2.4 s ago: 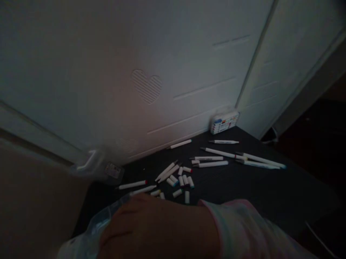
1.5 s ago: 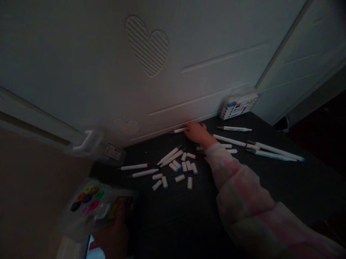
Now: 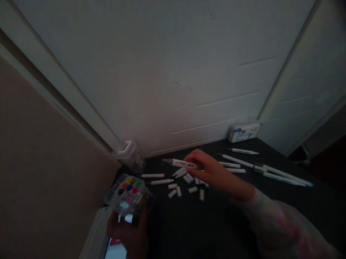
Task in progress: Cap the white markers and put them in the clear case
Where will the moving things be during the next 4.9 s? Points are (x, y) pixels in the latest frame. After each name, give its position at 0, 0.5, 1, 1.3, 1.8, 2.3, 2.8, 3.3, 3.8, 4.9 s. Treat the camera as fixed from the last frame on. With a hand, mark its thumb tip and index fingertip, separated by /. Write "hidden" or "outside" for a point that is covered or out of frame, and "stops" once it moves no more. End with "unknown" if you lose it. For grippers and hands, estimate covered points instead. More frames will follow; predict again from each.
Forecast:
white marker with green end: (183, 164) (211, 161) (217, 161) (212, 163) (211, 163) (211, 164) (212, 163) (212, 163) (212, 163) (204, 181)
white cap with green top: (179, 191) (179, 191) (179, 191) (179, 191) (179, 191) (183, 191) (185, 188) (190, 191) (195, 192) (194, 198)
left hand: (143, 209)/(113, 214) (180, 202)/(169, 210) (189, 191)/(183, 178) (177, 187)/(183, 182) (175, 185)/(180, 183) (184, 190)/(183, 189) (190, 198)/(190, 192) (187, 193)/(190, 189) (194, 195)/(195, 188) (191, 197)/(195, 198)
right hand: (190, 171)/(184, 165) (211, 160)/(209, 160) (217, 159)/(216, 160) (211, 161)/(210, 165) (210, 162)/(208, 165) (210, 163)/(208, 166) (210, 163)/(209, 166) (211, 163)/(210, 166) (210, 163)/(210, 166) (200, 192)/(197, 192)

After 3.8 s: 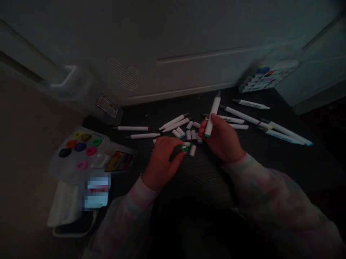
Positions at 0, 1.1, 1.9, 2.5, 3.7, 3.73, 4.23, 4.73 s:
white marker with green end: (213, 115) (197, 139) (189, 144) (177, 163) (173, 162) (173, 161) (175, 164) (175, 164)
white cap with green top: (184, 149) (184, 159) (159, 134) (149, 129) (166, 149) (166, 149) (168, 154) (170, 153)
left hand: (183, 152)/(185, 146) (181, 159)/(187, 160) (150, 134)/(157, 124) (144, 131)/(151, 130) (153, 136)/(169, 151) (155, 137)/(171, 151) (160, 144)/(181, 150) (160, 145)/(181, 149)
right hand: (212, 114)/(209, 119) (196, 153)/(189, 153) (185, 151)/(181, 156) (171, 169)/(173, 174) (171, 169)/(173, 174) (171, 168)/(173, 174) (170, 170)/(166, 165) (170, 167)/(169, 167)

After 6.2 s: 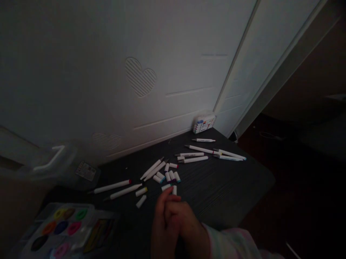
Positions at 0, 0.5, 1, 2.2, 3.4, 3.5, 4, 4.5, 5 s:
clear plastic marker case: (70, 230) (70, 230) (70, 230) (166, 196) (69, 233) (75, 228) (81, 216) (82, 213) (82, 213)
white marker with green end: hidden hidden (168, 227) (185, 161) (57, 236) (53, 246) (58, 232) (59, 222) (59, 222)
white cap with green top: hidden hidden (163, 211) (209, 125) (57, 236) (53, 246) (58, 232) (59, 222) (59, 222)
left hand: (174, 210)/(170, 190) (174, 205)/(172, 192) outside (173, 230)/(153, 192) (109, 221)/(91, 216) (108, 222)/(90, 217) (108, 219)/(77, 216) unknown
right hand: (170, 217)/(173, 231) (166, 214)/(169, 222) (173, 213)/(172, 226) (215, 127)/(205, 118) (179, 136)/(171, 135) (179, 136)/(171, 135) (178, 136)/(171, 135) (176, 159)/(171, 161) (181, 159)/(180, 162)

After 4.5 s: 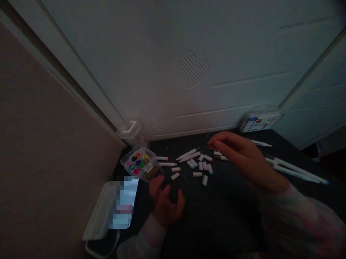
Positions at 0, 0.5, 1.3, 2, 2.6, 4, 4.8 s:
white marker with purple end: (218, 153) (218, 153) (218, 153) (232, 148) (233, 136) (229, 149) (221, 150)
right hand: (215, 144)/(210, 146) (218, 151)/(216, 154) (213, 158)/(211, 158) (234, 153)/(232, 151) (231, 148)/(231, 145) (224, 151)/(224, 154) (222, 152)/(222, 154)

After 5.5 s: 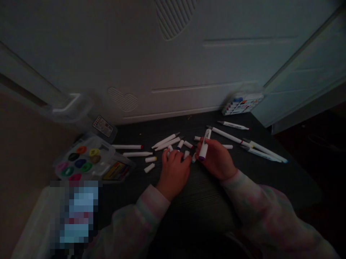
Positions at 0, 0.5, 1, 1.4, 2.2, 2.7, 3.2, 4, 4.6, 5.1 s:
white marker with purple end: (205, 144) (201, 146) (199, 148) (195, 150) (187, 170) (189, 178) (186, 179) (175, 181) (181, 186) (185, 189)
white cap with purple top: (187, 155) (185, 168) (185, 169) (180, 169) (154, 153) (149, 160) (149, 160) (164, 171) hidden hidden
left hand: (188, 165)/(191, 159) (190, 163)/(192, 159) (191, 164)/(193, 160) (188, 165)/(189, 160) (154, 151)/(154, 152) (150, 155)/(153, 156) (149, 158)/(151, 158) (167, 176)/(173, 166) (186, 187)/(195, 173) (189, 188)/(192, 171)
right hand: (204, 140)/(203, 141) (200, 143)/(201, 143) (198, 144)/(198, 144) (196, 145)/(195, 147) (185, 165)/(178, 174) (185, 173)/(177, 182) (183, 177)/(176, 185) (176, 185)/(171, 183) (173, 198)/(166, 191) (176, 196)/(169, 193)

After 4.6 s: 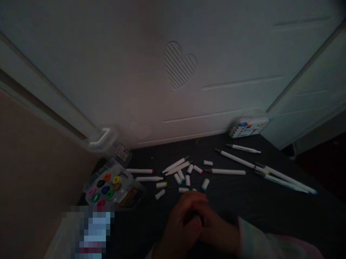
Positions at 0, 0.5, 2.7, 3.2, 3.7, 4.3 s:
white marker with purple end: (193, 217) (198, 222) (229, 201) (230, 201) (230, 202) (219, 191)
white cap with purple top: hidden hidden (242, 181) (245, 182) (246, 185) (226, 173)
right hand: (186, 232)/(178, 222) (189, 229)/(182, 224) (238, 167)/(232, 178) (242, 168)/(237, 181) (246, 170)/(241, 180) (230, 161)/(220, 175)

